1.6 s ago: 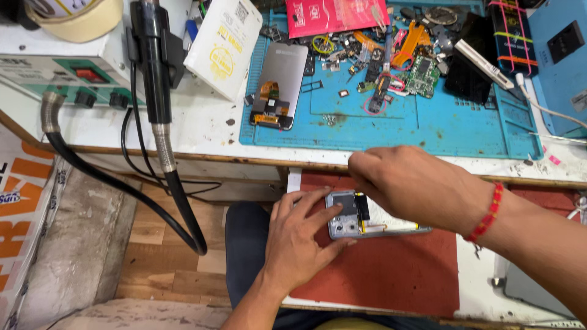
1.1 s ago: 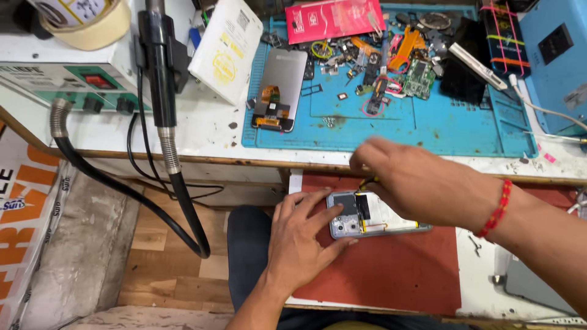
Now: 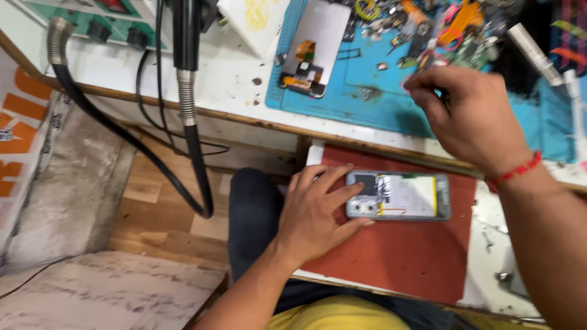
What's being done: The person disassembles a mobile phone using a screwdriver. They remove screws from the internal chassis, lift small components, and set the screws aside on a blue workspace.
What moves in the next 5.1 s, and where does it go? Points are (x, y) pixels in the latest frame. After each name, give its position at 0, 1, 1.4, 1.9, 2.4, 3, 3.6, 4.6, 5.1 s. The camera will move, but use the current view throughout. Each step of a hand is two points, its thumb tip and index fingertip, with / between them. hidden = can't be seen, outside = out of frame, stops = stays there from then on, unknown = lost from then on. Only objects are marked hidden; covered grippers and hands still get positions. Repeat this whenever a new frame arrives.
yellow and black screwdriver: (394, 132) (383, 86) hidden hidden hidden (449, 214) (414, 211) (397, 210) (390, 217)
right hand: (416, 90)/(415, 90) (382, 91)/(389, 86) (370, 219)/(370, 208) (363, 223)/(361, 213) (374, 228)/(355, 213) (450, 203)/(478, 188) (397, 222)/(441, 215) (381, 217)/(416, 211) (369, 219)/(401, 207)

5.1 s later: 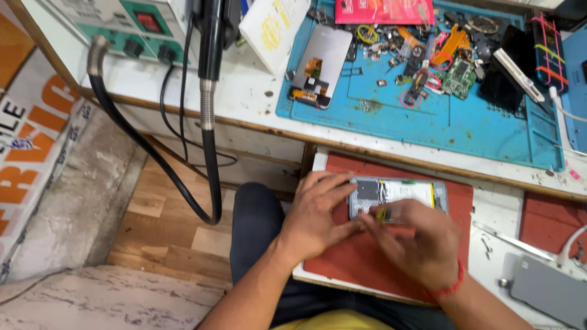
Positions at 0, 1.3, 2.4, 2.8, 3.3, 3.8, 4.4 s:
yellow and black screwdriver: (383, 215) (383, 215) (371, 216) (456, 131) (383, 93) (367, 87) (356, 98)
right hand: (364, 220)/(393, 205) (371, 214)/(392, 194) (365, 219)/(383, 210) (435, 144)/(443, 122) (374, 100)/(380, 89) (363, 96)/(365, 86) (367, 94)/(368, 91)

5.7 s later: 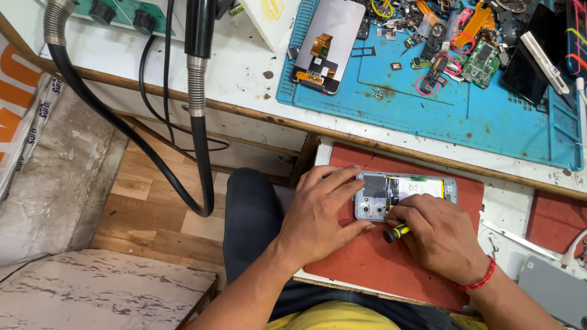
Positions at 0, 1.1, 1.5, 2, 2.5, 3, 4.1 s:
yellow and black screwdriver: (402, 231) (402, 239) (468, 247) (489, 216) (443, 212) (436, 217) (436, 218)
right hand: (399, 230)/(394, 214) (407, 235)/(387, 215) (444, 230)/(436, 216) (458, 214)/(487, 189) (420, 219)/(483, 213) (414, 222)/(472, 221) (414, 221)/(473, 221)

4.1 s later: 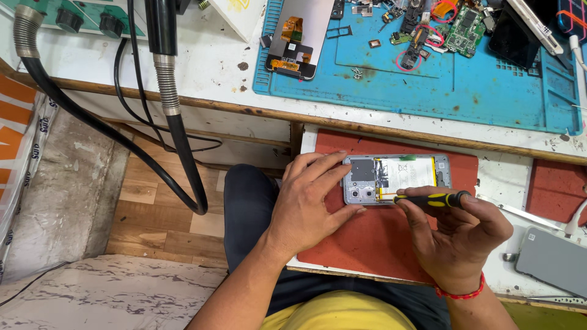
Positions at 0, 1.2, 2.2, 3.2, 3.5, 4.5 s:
yellow and black screwdriver: (425, 199) (414, 208) (410, 200) hidden hidden (389, 205)
right hand: (404, 205)/(459, 199) (404, 215)/(442, 214) (392, 210)/(428, 199) (420, 231)/(390, 207) (422, 224)/(394, 199) (408, 227)/(403, 210)

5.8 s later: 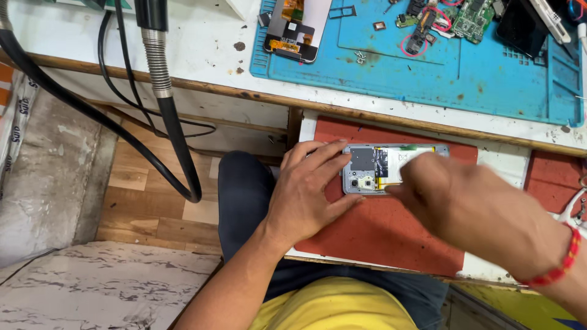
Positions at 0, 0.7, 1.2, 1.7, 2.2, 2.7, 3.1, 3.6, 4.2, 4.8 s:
right hand: (407, 197)/(418, 176) (398, 205)/(409, 186) (484, 127)/(514, 100) (382, 76)/(386, 70) (370, 58)/(371, 54) (385, 55)/(384, 51) (377, 57)/(375, 55) (385, 55)/(374, 54) (375, 62)/(374, 60) (374, 63)/(383, 63)

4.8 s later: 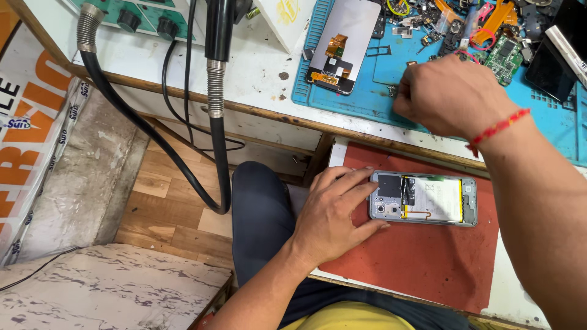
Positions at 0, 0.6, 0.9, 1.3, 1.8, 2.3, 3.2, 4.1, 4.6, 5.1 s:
yellow and black screwdriver: hidden hidden hidden hidden hidden (423, 146) (462, 165) (445, 173) (441, 174) (439, 174)
right hand: (404, 98)/(412, 97) (387, 176)/(391, 170) (382, 175)/(383, 169) (386, 181)/(381, 171) (402, 181)/(398, 163) (420, 135)/(455, 135) (461, 163)/(514, 164) (429, 174)/(483, 174) (425, 175)/(477, 173) (425, 176)/(474, 176)

